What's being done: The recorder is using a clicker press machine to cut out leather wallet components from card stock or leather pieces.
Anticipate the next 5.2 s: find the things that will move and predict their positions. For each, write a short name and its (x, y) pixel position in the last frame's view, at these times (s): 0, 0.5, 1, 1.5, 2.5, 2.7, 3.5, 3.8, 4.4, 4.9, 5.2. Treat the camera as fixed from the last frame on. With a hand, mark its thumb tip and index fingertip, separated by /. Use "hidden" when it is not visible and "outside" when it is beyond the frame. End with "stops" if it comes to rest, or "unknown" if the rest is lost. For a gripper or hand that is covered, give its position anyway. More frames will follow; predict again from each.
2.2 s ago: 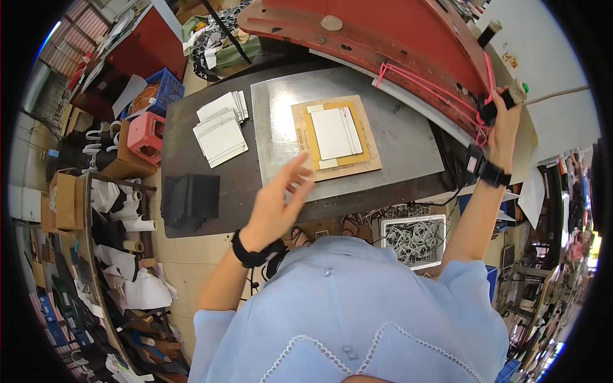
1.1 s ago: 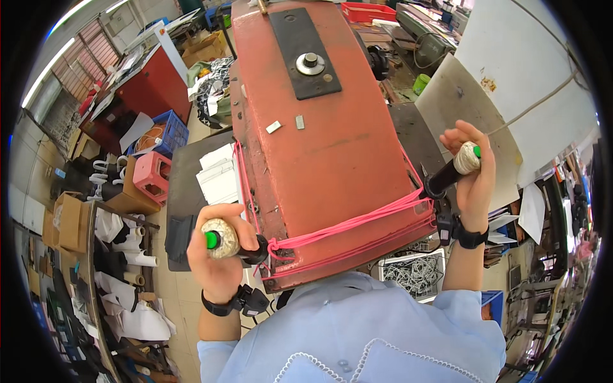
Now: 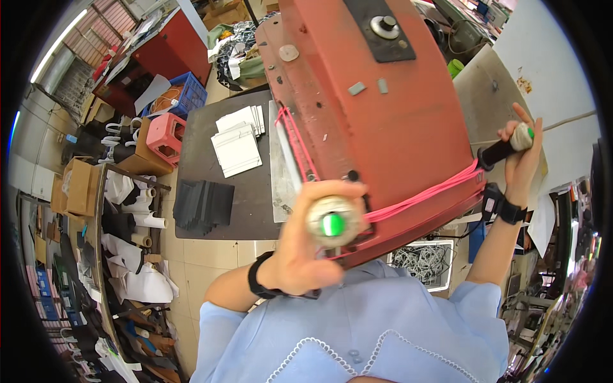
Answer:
red clicker press swing head: (374, 120) (426, 95) (421, 55) (410, 58) stops
white-backed black wallet piece: (349, 154) (349, 154) (347, 150) (350, 156) (333, 165) (315, 158) (217, 197) stops
white-backed black wallet piece: (237, 151) (237, 151) (237, 151) (237, 151) (237, 151) (237, 151) (237, 151) (238, 150) (303, 169) (350, 157) (348, 155)
thin leather trim scrap: hidden hidden hidden hidden (355, 200) (382, 217) hidden hidden hidden hidden hidden
left hand: (321, 277)/(350, 180) (348, 194)/(351, 175) (344, 168)/(349, 158) (345, 173)/(345, 154) (305, 155)/(323, 146) (301, 168)/(301, 146) (221, 181)/(209, 164) (239, 167)/(229, 142) (286, 172)/(284, 166) (313, 176)/(312, 161) (329, 176)/(329, 154)
right hand: (539, 121)/(514, 105) (526, 168)/(495, 141) (477, 141)/(486, 125) (362, 153)/(356, 156) (373, 189)/(363, 181) (406, 220)/(398, 211) (414, 209)/(414, 188) (375, 214)/(371, 195) (356, 203)/(351, 189) (367, 157)/(366, 150) (364, 157)/(365, 149)

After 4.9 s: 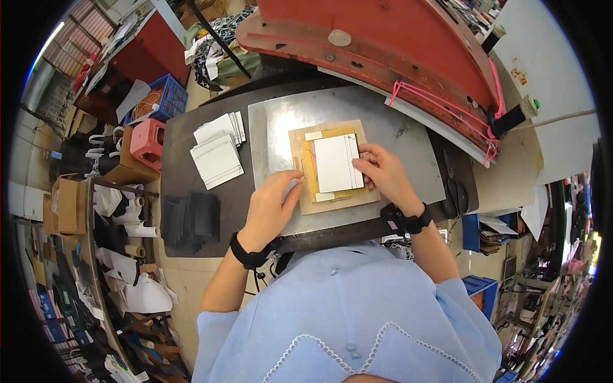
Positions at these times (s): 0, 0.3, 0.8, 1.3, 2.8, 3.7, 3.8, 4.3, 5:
red clicker press swing head: (400, 50) (400, 50) (400, 50) (400, 50) (400, 50) (408, 51) (407, 51) (406, 91) (357, 120)
left hand: (300, 189)/(297, 172) (317, 187)/(315, 163) (320, 186)/(319, 159) (321, 185)/(325, 158) (325, 184)/(331, 157) (327, 198)/(331, 175) (328, 207)/(333, 185) (369, 267)/(380, 243) (208, 291)/(264, 213)
right hand: (356, 162)/(355, 154) (353, 163)/(353, 152) (351, 165)/(355, 148) (351, 166)/(353, 148) (346, 185)/(342, 163) (505, 104)/(514, 99) (505, 105)/(515, 99) (497, 190)/(508, 163) (539, 140)/(521, 108)

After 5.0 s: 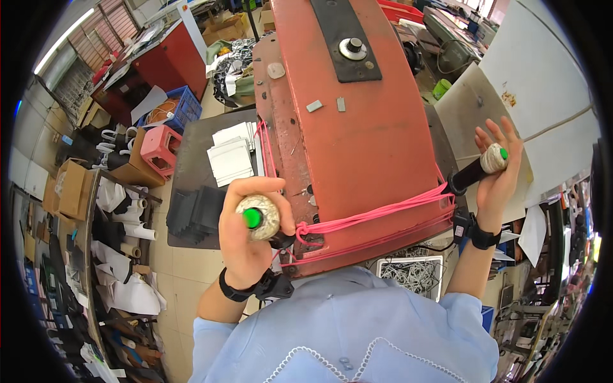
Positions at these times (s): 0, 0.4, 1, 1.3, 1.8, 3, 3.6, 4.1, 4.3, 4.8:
red clicker press swing head: (354, 124) (345, 134) (353, 129) (376, 126) (412, 107) (395, 78) stops
white-backed black wallet piece: hidden hidden hidden hidden (337, 169) (339, 187) (292, 138) (222, 208) stops
thin leather trim scrap: hidden hidden hidden hidden hidden (357, 168) (339, 221) hidden hidden hidden
left hand: (225, 220)/(278, 179) (243, 223)/(271, 204) (298, 254)/(287, 195) (392, 254)/(396, 165) (339, 198)/(341, 177) (311, 162)/(324, 172) (280, 151)/(285, 155) (210, 223)/(223, 210) (201, 218)/(211, 203) (226, 168)/(220, 159)
right hand: (515, 141)/(499, 117) (496, 154)/(480, 142) (517, 139)/(489, 121) (528, 129)/(522, 119) (515, 166)/(485, 144) (352, 180)/(345, 168) (370, 215)/(360, 210) (466, 249)/(470, 237) (454, 212)/(455, 203) (369, 199)/(365, 190)

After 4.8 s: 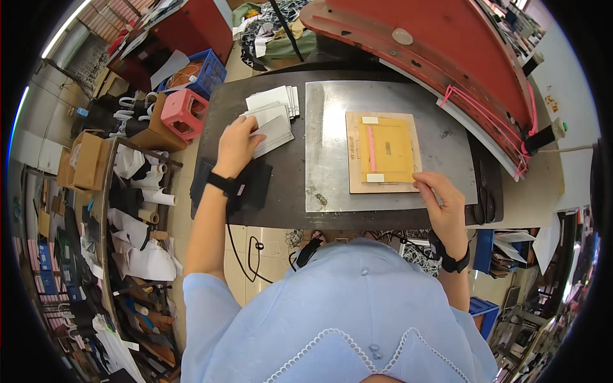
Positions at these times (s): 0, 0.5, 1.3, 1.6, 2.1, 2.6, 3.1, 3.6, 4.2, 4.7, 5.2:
white-backed black wallet piece: (269, 130) (368, 175) (389, 149) stops
left hand: (260, 136)/(253, 126) (347, 173)/(347, 169) (366, 169)/(370, 149) (366, 171)/(369, 150) (368, 170)/(372, 149) (369, 167)/(374, 148) (370, 167)/(377, 141) (371, 172)/(375, 138) (369, 170)/(376, 140) (373, 173)/(382, 146) (378, 170)/(385, 143)
right hand: (422, 186)/(419, 176) (394, 191)/(384, 187) (405, 157)/(405, 142) (404, 156)/(403, 142) (403, 158)/(402, 142) (403, 157)/(402, 141) (404, 155)/(403, 140) (403, 155)/(401, 144) (402, 156)/(401, 145) (391, 169)/(392, 144) (396, 187)/(399, 162)

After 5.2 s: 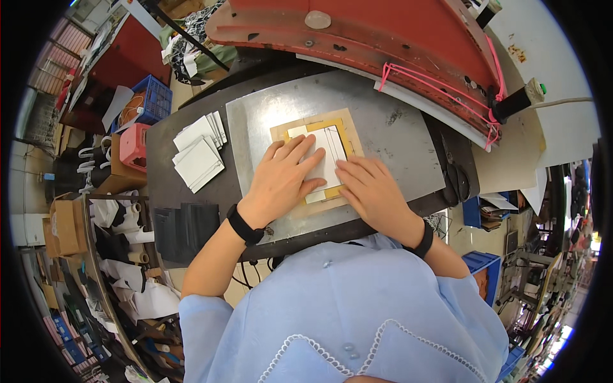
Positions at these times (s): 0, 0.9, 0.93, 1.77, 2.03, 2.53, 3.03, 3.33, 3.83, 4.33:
red clicker press swing head: (391, 36) (399, 40) (394, 38) (361, 110) (324, 135) (307, 144) (318, 139) (354, 107) (396, 73) (394, 38)
white-backed black wallet piece: (322, 159) (327, 162) (327, 162) hidden hidden hidden hidden hidden (322, 162) (307, 145)
left hand: (320, 182)/(321, 151) (290, 200)/(291, 178) (285, 209)/(287, 190) (369, 335)/(349, 235) (154, 304)/(212, 265) (181, 291)/(211, 262) (162, 330)/(223, 267) (372, 351)/(349, 232) (336, 192)/(329, 170) (305, 159)/(305, 145)
right hand: (344, 196)/(341, 169) (502, 90)/(510, 84) (501, 91)/(509, 85) (548, 119)/(533, 95) (550, 162)/(526, 114) (519, 162)/(495, 159) (537, 149)/(506, 114) (552, 116)/(536, 95) (510, 172)/(504, 139) (408, 153)/(413, 122)

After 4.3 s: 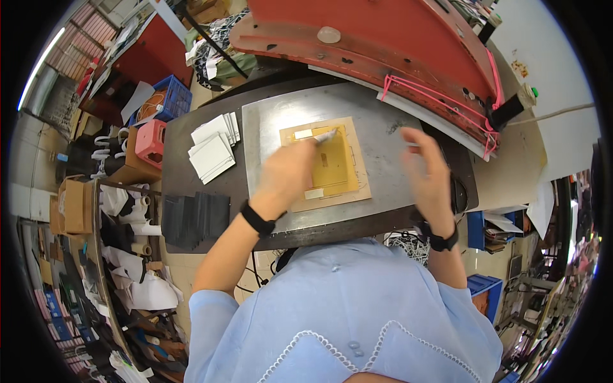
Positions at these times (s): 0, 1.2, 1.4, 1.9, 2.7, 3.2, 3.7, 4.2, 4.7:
white-backed black wallet piece: (311, 144) (345, 203) (349, 247) (336, 202) (338, 212) (318, 218) (307, 231) (222, 216) (213, 213)
thin leather trim scrap: hidden (365, 164) (353, 178) (420, 183) hidden hidden hidden hidden hidden
left hand: (308, 158)/(310, 145) (330, 205)/(327, 157) (328, 246)/(345, 200) (330, 216)/(330, 190) (323, 213)/(323, 194) (291, 212)/(293, 207) (298, 232)/(299, 220) (241, 224)/(214, 202) (221, 199)/(202, 176)
right hand: (403, 156)/(409, 128) (382, 176)/(374, 173) (374, 183)/(364, 183) (448, 197)/(449, 186) (368, 203)/(365, 196) (350, 207)/(347, 198) (334, 214)/(331, 206) (325, 202)/(320, 193) (337, 202)/(332, 196)

